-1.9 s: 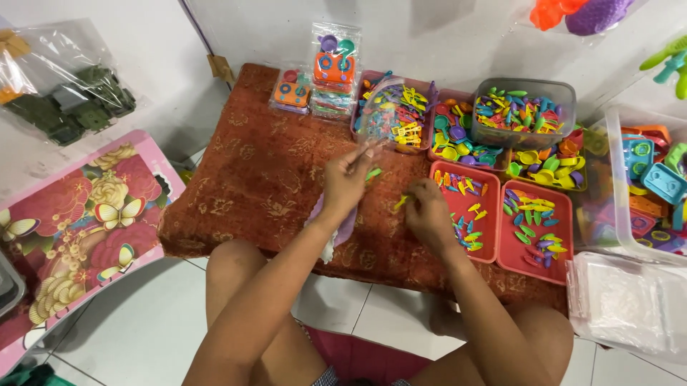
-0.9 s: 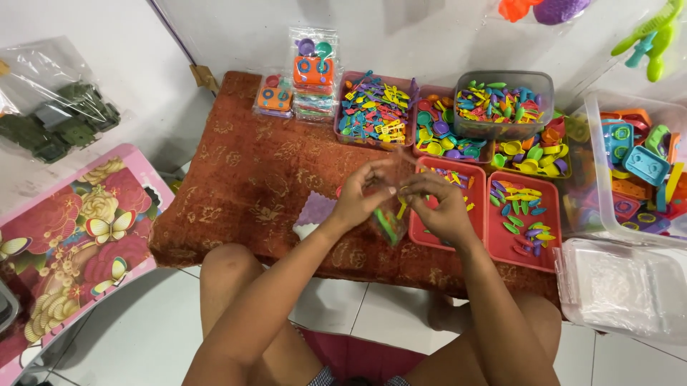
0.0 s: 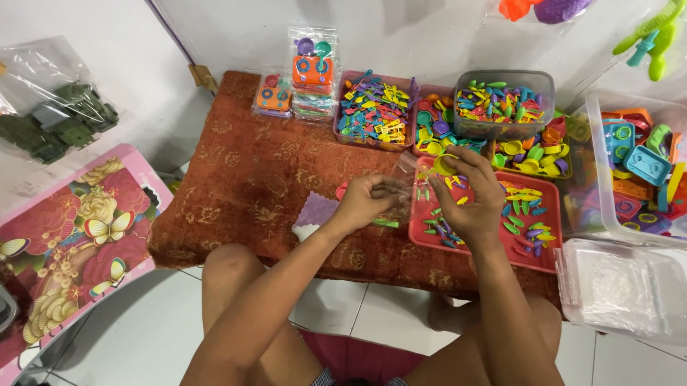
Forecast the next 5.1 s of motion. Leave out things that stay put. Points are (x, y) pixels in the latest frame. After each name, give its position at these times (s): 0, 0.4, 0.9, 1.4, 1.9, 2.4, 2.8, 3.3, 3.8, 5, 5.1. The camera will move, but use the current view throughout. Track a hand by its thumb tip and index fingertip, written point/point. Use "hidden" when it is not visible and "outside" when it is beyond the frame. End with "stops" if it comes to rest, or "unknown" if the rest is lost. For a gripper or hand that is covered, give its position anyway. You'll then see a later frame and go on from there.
clear plastic bag with green toy stove: (395, 200) (396, 202) (394, 201) (392, 197) (404, 204) (403, 195) (409, 188) (415, 187) (393, 188) (357, 158) (358, 162)
small yellow toy pan: (443, 165) (425, 183) (416, 185) (411, 199) (430, 200) (413, 193) (417, 195) (411, 201) (400, 188) (367, 157) (370, 162)
left hand: (404, 201)/(401, 185) (404, 199)/(403, 185) (399, 184)/(403, 176) (395, 177)/(402, 170) (403, 232)/(414, 193) (402, 220)/(406, 204) (395, 221)/(405, 201) (392, 215)/(403, 201) (390, 192)/(397, 186) (348, 148)/(359, 150) (353, 154)/(363, 152)
right hand: (432, 176)/(443, 158) (427, 178)/(427, 177) (422, 181)/(425, 176) (417, 187)/(420, 176) (433, 178)/(439, 172) (421, 193)/(427, 172) (424, 189)/(427, 183) (422, 195)/(426, 175) (419, 203)/(416, 167) (352, 206)/(357, 201) (351, 210)/(351, 200)

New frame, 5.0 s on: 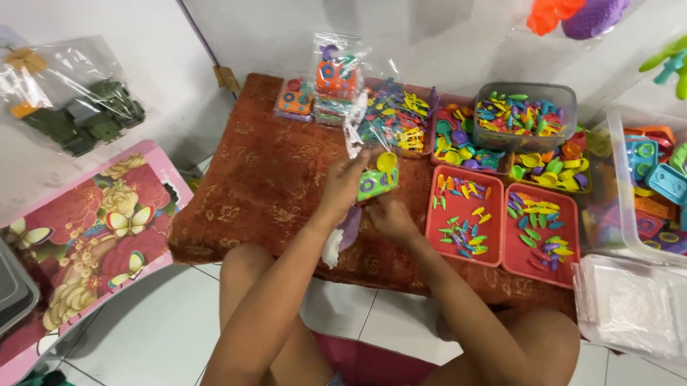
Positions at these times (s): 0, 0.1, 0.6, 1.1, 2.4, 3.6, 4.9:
clear plastic bag with green toy stove: (376, 163) (377, 166) (385, 173) (417, 278) (425, 381) outside (413, 341)
small yellow toy pan: (386, 162) (389, 167) (399, 177) (413, 313) outside outside (421, 367)
small red toy pot: hidden hidden hidden (470, 215) (466, 339) (438, 384) (414, 352)
left hand: (368, 153)/(378, 155) (373, 159)/(383, 157) (375, 165)/(383, 158) (404, 298)/(418, 284) (407, 347)/(430, 344) (396, 339)/(421, 323) (403, 373)/(407, 340)
right hand: (364, 209)/(368, 204) (363, 213)/(363, 204) (392, 198)/(392, 192) (479, 217)/(478, 214) (447, 334)/(452, 327) (437, 356)/(443, 357) (420, 333)/(428, 324)

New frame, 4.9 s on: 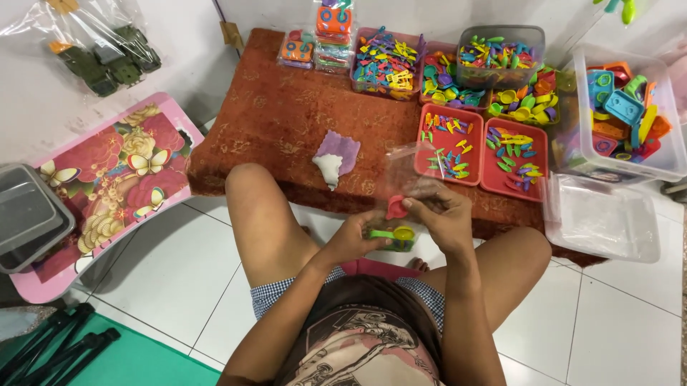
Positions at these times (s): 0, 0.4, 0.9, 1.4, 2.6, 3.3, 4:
clear plastic bag with green toy stove: (397, 214) (395, 208) (399, 208) (390, 200) (396, 192) (397, 203) (389, 178)
small yellow toy pan: (404, 234) (404, 227) (401, 230) (400, 220) (403, 210) (404, 205) (398, 169)
small red toy pot: (396, 206) (385, 217) (383, 219) (380, 216) (383, 202) (387, 199) (371, 162)
left hand: (390, 245)/(394, 221) (390, 239)/(393, 217) (390, 240)/(393, 221) (383, 210)/(394, 203) (373, 195)/(367, 177) (379, 195)/(379, 194) (379, 187)/(370, 168)
right hand: (402, 201)/(409, 193) (399, 209)/(404, 188) (394, 216)/(402, 203) (405, 210)/(410, 202) (419, 205)/(423, 199) (415, 204)/(420, 197) (404, 189)/(418, 167)

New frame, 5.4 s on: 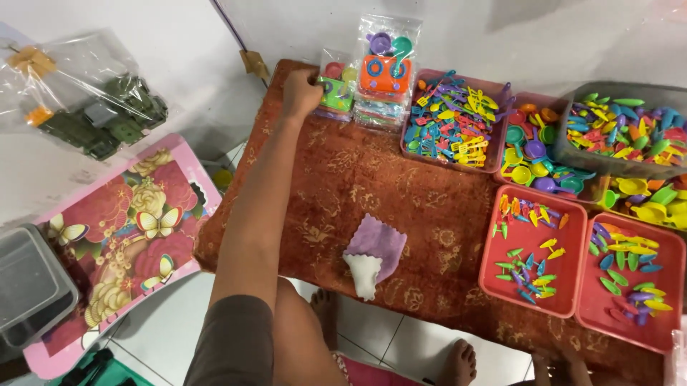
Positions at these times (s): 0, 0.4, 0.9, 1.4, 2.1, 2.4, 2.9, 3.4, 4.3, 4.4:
clear plastic bag with green toy stove: (336, 88) (260, 151) stops
small red toy pot: (334, 71) (277, 93) stops
purple and white cloth: (372, 253) (372, 253) (345, 230) (370, 246) (377, 259) (367, 288) (382, 322) (382, 309) (381, 344) (378, 355)
blue toy stove with orange burners: (640, 249) (640, 249) (640, 249) outside (406, 291) (391, 321) (384, 361) (372, 362) (352, 361) (352, 347)
left hand: (320, 86)/(321, 75) (363, 170)/(358, 170) (336, 255)/(345, 241) (352, 251)/(352, 241) (366, 273)/(380, 284) (373, 306)/(389, 306) (386, 330)/(363, 315) (369, 353)/(364, 299) (324, 317)/(371, 307) (322, 310)/(365, 299)
right hand: (537, 360)/(555, 345) (521, 336)/(534, 321) outside outside (392, 306)/(394, 292) (377, 328)/(382, 314) (396, 321)/(398, 320) (392, 339)/(374, 355) (370, 359)/(374, 337) (374, 378)/(376, 360)

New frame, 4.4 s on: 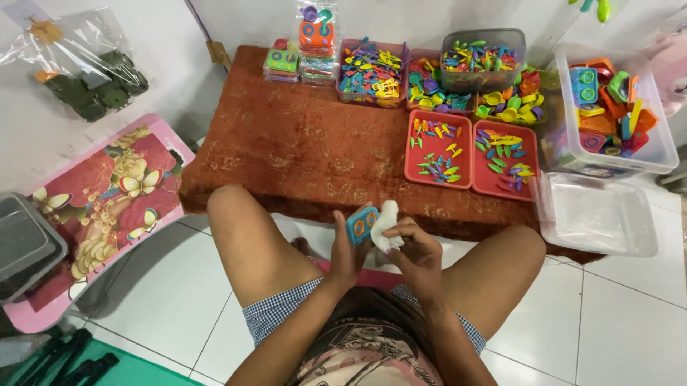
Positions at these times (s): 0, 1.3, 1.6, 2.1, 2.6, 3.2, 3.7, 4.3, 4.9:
purple and white cloth: (385, 224) (368, 217) (362, 220) (365, 213) (364, 208) (364, 208) (368, 205) (371, 217) (362, 222)
blue toy stove with orange burners: (362, 225) (361, 246) (363, 246) (356, 232) (354, 233) (352, 231) (360, 230) (360, 234) (363, 235)
left hand: (334, 206)/(370, 205) (348, 212)/(374, 208) (348, 212)/(378, 216) (339, 204)/(370, 208) (339, 215)/(359, 210) (335, 217)/(353, 214) (345, 216)/(365, 219) (344, 215)/(362, 213) (341, 218)/(358, 210)
right hand: (380, 251)/(383, 234) (370, 247)/(365, 222) (372, 244)/(364, 228) (373, 243)/(367, 220) (367, 241)/(364, 215) (368, 241)/(363, 216) (379, 233)/(374, 211) (371, 238)/(368, 212) (362, 250)/(356, 224)

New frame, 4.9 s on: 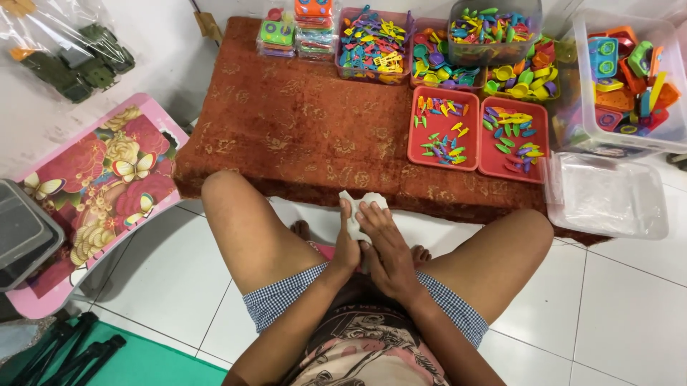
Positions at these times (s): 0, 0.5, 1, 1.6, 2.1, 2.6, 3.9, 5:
purple and white cloth: (363, 209) (375, 205) (367, 208) (374, 206) (370, 204) (371, 209) (374, 199) (368, 202)
left hand: (341, 205)/(359, 195) (355, 189)/(366, 192) (351, 193)/(356, 191) (343, 194)/(376, 193) (342, 195)/(377, 200) (352, 197)/(371, 196) (347, 190)/(370, 189) (341, 199)/(367, 197)
right hand: (362, 239)/(356, 212) (367, 241)/(365, 207) (370, 239)/(359, 219) (366, 236)/(368, 220) (373, 226)/(364, 212) (373, 227)/(366, 211) stops

